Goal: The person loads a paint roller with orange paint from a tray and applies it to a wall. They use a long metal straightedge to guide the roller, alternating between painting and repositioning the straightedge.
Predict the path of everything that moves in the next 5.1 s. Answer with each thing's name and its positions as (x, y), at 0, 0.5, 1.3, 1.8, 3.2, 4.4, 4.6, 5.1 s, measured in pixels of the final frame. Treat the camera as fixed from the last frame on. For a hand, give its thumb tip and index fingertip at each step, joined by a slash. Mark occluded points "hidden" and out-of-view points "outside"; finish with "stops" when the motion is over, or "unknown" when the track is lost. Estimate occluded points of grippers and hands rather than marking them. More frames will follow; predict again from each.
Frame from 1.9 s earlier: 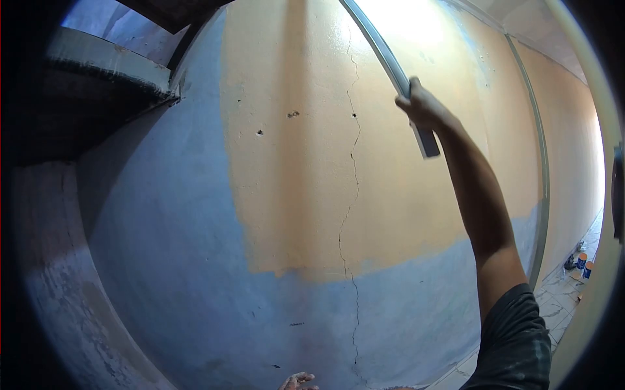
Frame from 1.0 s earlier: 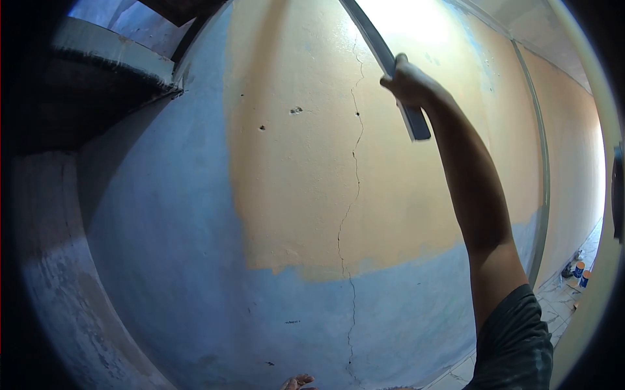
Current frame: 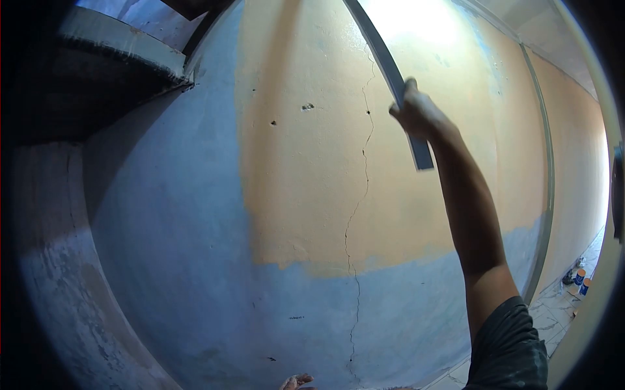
paint roller on long metal pole: (379, 49) (373, 47) (372, 89) (385, 133) (360, 295) (363, 333) (365, 333) (382, 338)
right hand: (394, 104)/(410, 93) (383, 92)/(399, 81) (386, 179)/(403, 158) (400, 235)/(417, 208) outside (366, 342)/(362, 350) (369, 343)/(367, 351) (386, 346)/(384, 353)

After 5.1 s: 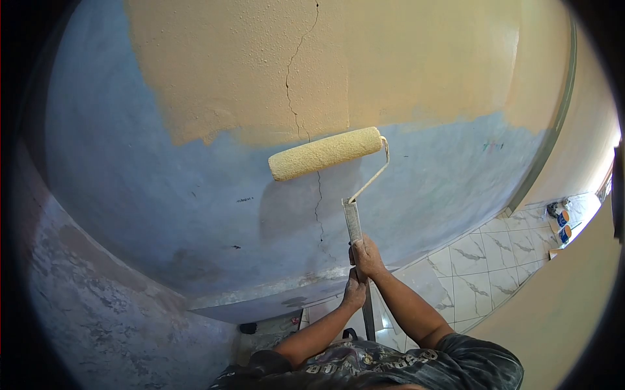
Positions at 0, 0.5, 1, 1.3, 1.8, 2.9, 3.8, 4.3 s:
paint roller on long metal pole: (353, 222) (353, 192) (356, 90) (351, 13) outside hidden hidden hidden
left hand: (365, 275)/(362, 270) (363, 260)/(364, 260) (368, 273)/(377, 264) (370, 269)/(380, 257) (379, 262)/(386, 248) (369, 38)/(375, 50) (141, 220)/(177, 202) (172, 219)/(206, 213)
right hand: (355, 240)/(353, 245) (356, 212)/(353, 221) (365, 88)/(353, 113) outside/(343, 18) outside (364, 159)/(408, 124) unknown

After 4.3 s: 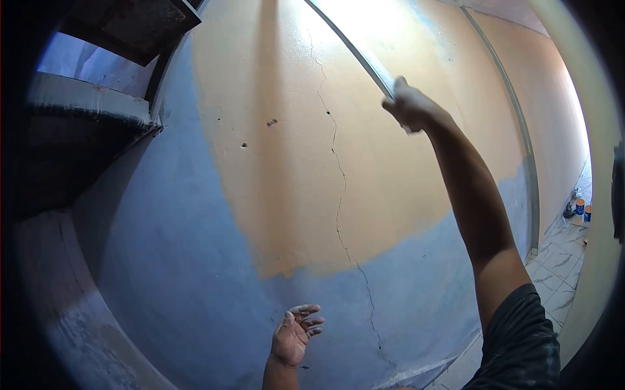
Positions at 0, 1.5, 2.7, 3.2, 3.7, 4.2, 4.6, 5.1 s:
paint roller on long metal pole: (347, 44) (351, 57) (404, 50) (391, 44) (403, 35) (400, 17) (413, 28) (409, 36)
left hand: (285, 312)/(308, 309) (294, 353)/(311, 348) (351, 334)/(365, 327) (352, 336)/(364, 328) (360, 335)/(372, 329) (363, 336)/(374, 331) (362, 338)/(375, 333) (369, 337)/(383, 332)
right hand: (384, 99)/(399, 93) (385, 117)/(397, 111) (428, 112)/(435, 111) (414, 91)/(421, 86) (425, 63)/(430, 62) (414, 36)/(424, 43) (441, 60)/(446, 60) (437, 70)/(444, 68)

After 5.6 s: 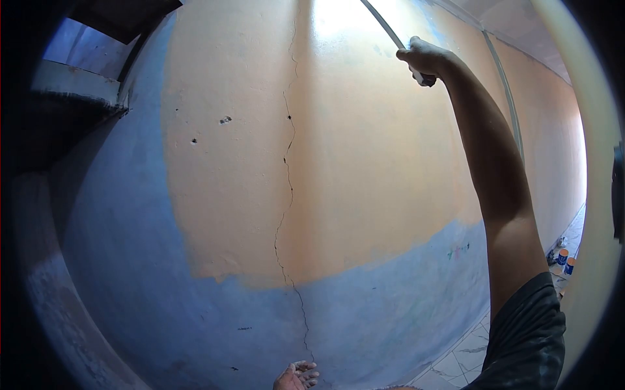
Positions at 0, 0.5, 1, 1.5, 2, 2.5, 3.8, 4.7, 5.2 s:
paint roller on long metal pole: (383, 24) (403, 91) (400, 157) (382, 195) (378, 237) (379, 297) (243, 341) (210, 352) (180, 306)
left hand: (291, 366)/(306, 364) (308, 366)/(321, 363) (350, 303)/(361, 297) (382, 235)/(377, 231) (401, 274)/(398, 273) (404, 337)/(402, 336) outside/(282, 386) outside (189, 353)/(204, 356)
right hand: (400, 57)/(413, 58) (436, 188)/(449, 182) (425, 304)/(440, 286) (406, 375)/(421, 358) outside outside outside (203, 373)/(212, 373) (172, 319)/(182, 324)

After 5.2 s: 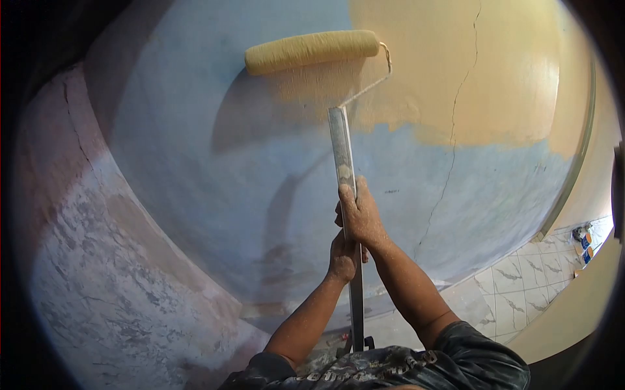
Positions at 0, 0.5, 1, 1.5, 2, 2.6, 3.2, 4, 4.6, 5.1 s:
paint roller on long metal pole: (344, 166) (333, 51) (345, 140) (342, 231) (341, 280) (344, 321) (338, 300) (312, 201) (293, 62) (297, 127)
left hand: (352, 232)/(361, 233) (345, 93)/(359, 118) (356, 203)/(364, 214) (337, 285)/(347, 291) (343, 329)/(353, 331) (346, 356)/(355, 360) (342, 344)/(353, 347) (325, 267)/(340, 275) (288, 102)/(314, 134) (300, 188)/(325, 209)
right hand: (341, 185)/(345, 191) (325, 38)/(330, 53) (341, 159)/(346, 165) (332, 254)/(333, 249) (339, 303)/(340, 303) (403, 320)/(405, 322) (419, 313)/(424, 316) (417, 313)/(420, 317) (442, 307)/(445, 310) (441, 322)/(443, 323)

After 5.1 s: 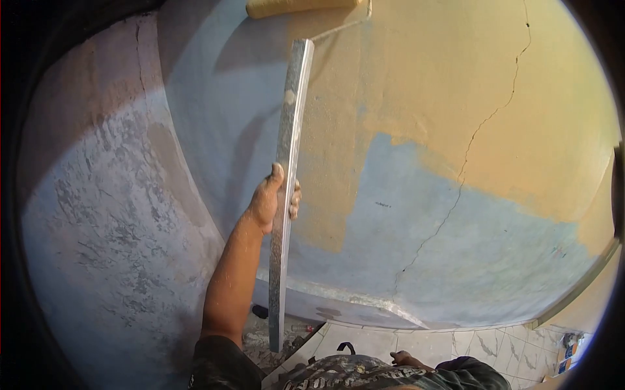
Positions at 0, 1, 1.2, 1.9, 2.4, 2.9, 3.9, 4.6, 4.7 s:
paint roller on long metal pole: (292, 112) (295, 172) (292, 167) (301, 251) (276, 119) (258, 37) (268, 63) (295, 227) (294, 235)
left hand: (275, 161)/(296, 188) (278, 228)/(296, 246) (276, 221)/(293, 239) (287, 290)/(299, 299) (256, 171)/(277, 196) (241, 65)/(261, 97) (252, 107)/(272, 136) (281, 270)/(292, 280) (281, 278)/(292, 287)
right hand: (390, 356)/(392, 358) (390, 353)/(393, 359) (385, 351)/(388, 358) (391, 352)/(394, 360) (386, 350)/(390, 355) (384, 342)/(387, 348) (386, 346)/(389, 352) (383, 348)/(386, 356) (380, 348)/(383, 355)

